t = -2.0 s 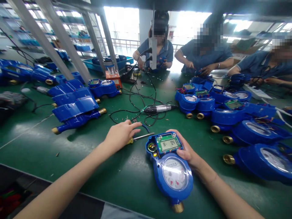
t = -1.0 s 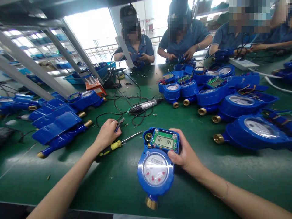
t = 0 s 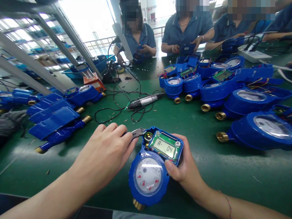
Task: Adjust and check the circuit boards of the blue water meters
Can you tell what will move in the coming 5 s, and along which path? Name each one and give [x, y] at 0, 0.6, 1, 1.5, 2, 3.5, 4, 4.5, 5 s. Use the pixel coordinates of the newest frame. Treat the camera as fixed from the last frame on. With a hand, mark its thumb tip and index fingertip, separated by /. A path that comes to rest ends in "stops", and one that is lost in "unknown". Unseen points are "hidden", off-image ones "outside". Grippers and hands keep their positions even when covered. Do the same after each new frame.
blue-handled cutting pliers: [135, 134] [134, 134] [135, 133] [137, 133] [125, 125] [134, 120] stops
left hand: [138, 141]/[129, 145] [137, 142]/[129, 147] [129, 146]/[127, 149] [128, 145]/[128, 147] [128, 127]/[125, 128] [137, 126]/[135, 122] stops
right hand: [162, 160]/[170, 138] [162, 160]/[171, 138] [162, 160]/[170, 138] [162, 160]/[170, 138] [162, 156]/[164, 133] [159, 167]/[165, 135] [159, 165]/[165, 135] stops

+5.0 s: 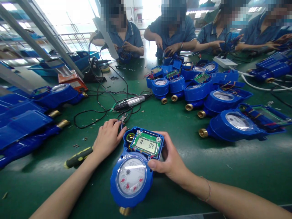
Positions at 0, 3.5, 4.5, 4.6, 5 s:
blue water meter with open circuit board: [136, 167] [145, 153] [123, 162] [119, 168] [120, 159]
blue-handled cutting pliers: [122, 122] [99, 125] stops
left hand: [125, 127]/[122, 123] [136, 143]/[131, 132] [113, 184]/[125, 127] [105, 189]/[124, 128] [104, 186]/[125, 130]
right hand: [146, 165]/[152, 135] [124, 148]/[130, 120] [123, 156]/[105, 145] [121, 165]/[99, 155] [120, 162]/[117, 133]

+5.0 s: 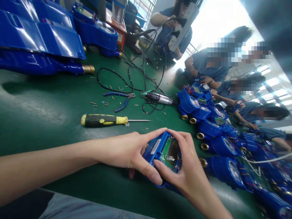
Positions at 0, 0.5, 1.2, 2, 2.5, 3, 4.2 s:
blue water meter with open circuit board: [166, 159] [170, 161] [170, 155] [172, 157] [174, 156] [174, 156] [177, 167]
left hand: [162, 183]/[165, 130] [162, 184]/[163, 133] [167, 142]/[159, 123] [164, 140]/[158, 124] [164, 141]/[159, 124] [164, 142]/[160, 124] [160, 157]/[165, 129]
right hand: [157, 159]/[167, 131] [159, 162]/[169, 135] [163, 130]/[161, 122] [175, 130]/[161, 128] [187, 132]/[164, 129] [192, 130]/[166, 129] [180, 202]/[185, 149]

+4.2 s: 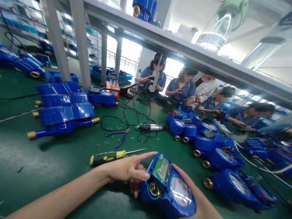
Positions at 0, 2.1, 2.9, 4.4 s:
blue water meter with open circuit board: [169, 186] [149, 141] stops
blue water meter with open circuit board: [65, 120] [65, 120] [75, 123] [121, 201]
left hand: [150, 177]/[155, 153] [36, 114]/[19, 104] [76, 132]/[67, 111] [115, 206]/[108, 177]
right hand: outside/[174, 167] [147, 151]/[157, 137] [147, 150]/[157, 137] [146, 210]/[157, 173]

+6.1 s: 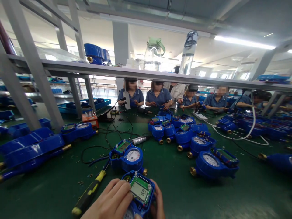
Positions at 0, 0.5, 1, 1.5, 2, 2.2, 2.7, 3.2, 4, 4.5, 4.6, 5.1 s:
blue water meter with open circuit board: [127, 156] [127, 156] [127, 156] [127, 156] [128, 154] [128, 153] [127, 144] stops
blue water meter with open circuit board: [137, 198] [133, 203] [129, 208] [141, 199] [144, 195] [145, 191] [141, 181] [142, 181] [142, 184] [142, 186] stops

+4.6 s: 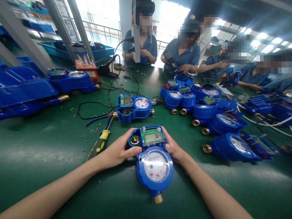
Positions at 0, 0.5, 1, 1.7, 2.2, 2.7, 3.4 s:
blue water meter with open circuit board: [153, 158] [154, 158] [158, 161] [158, 154] stops
left hand: [142, 148]/[144, 131] [143, 148]/[143, 132] [147, 160]/[142, 139] [148, 149]/[142, 138] stops
right hand: [167, 146]/[154, 129] [168, 147]/[154, 127] [163, 143]/[152, 129] [160, 134]/[154, 123] [159, 136]/[153, 122] stops

